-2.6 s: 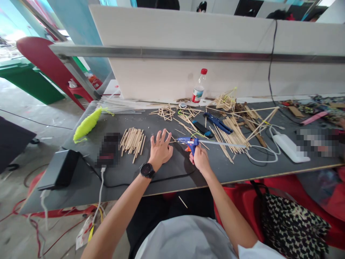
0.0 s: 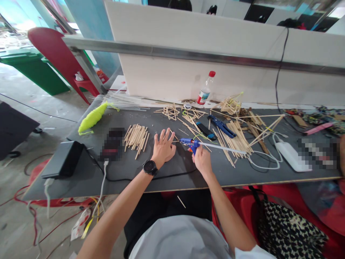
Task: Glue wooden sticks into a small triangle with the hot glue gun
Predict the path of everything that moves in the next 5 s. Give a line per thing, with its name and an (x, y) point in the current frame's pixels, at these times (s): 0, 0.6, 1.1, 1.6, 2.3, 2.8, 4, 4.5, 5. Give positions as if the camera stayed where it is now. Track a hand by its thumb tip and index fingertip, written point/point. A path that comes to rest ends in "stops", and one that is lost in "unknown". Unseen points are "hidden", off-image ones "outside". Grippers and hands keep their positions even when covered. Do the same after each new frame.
blue hot glue gun: hidden hidden (197, 145) (203, 144) (203, 144) hidden (141, 140) (136, 142) (138, 142)
left hand: (172, 145)/(174, 133) (172, 145)/(174, 133) (172, 145)/(174, 133) (172, 145)/(174, 133) (172, 144)/(172, 130) (174, 157)/(176, 152) (145, 147)/(147, 153) (140, 150)/(142, 155) (142, 150)/(143, 151)

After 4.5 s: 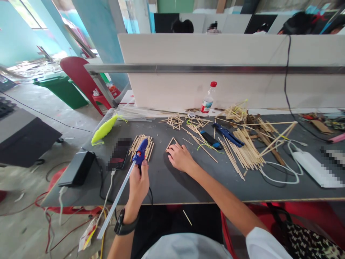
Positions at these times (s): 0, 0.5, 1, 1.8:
blue hot glue gun: (141, 153) (143, 152) (143, 155) (145, 160)
right hand: (169, 156)/(167, 152) (168, 151)/(166, 150) (170, 138)/(163, 137) (171, 134)/(160, 134)

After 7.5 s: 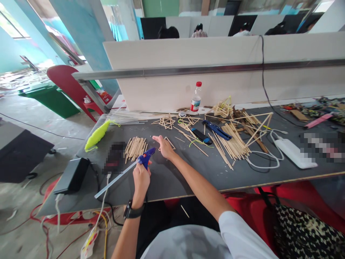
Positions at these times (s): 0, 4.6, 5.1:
blue hot glue gun: (146, 158) (144, 157) (124, 131)
left hand: (138, 160)/(151, 164) (138, 161)/(148, 163) (126, 135)/(126, 136)
right hand: (161, 135)/(150, 137) (172, 129)/(159, 127) (185, 123)/(175, 126)

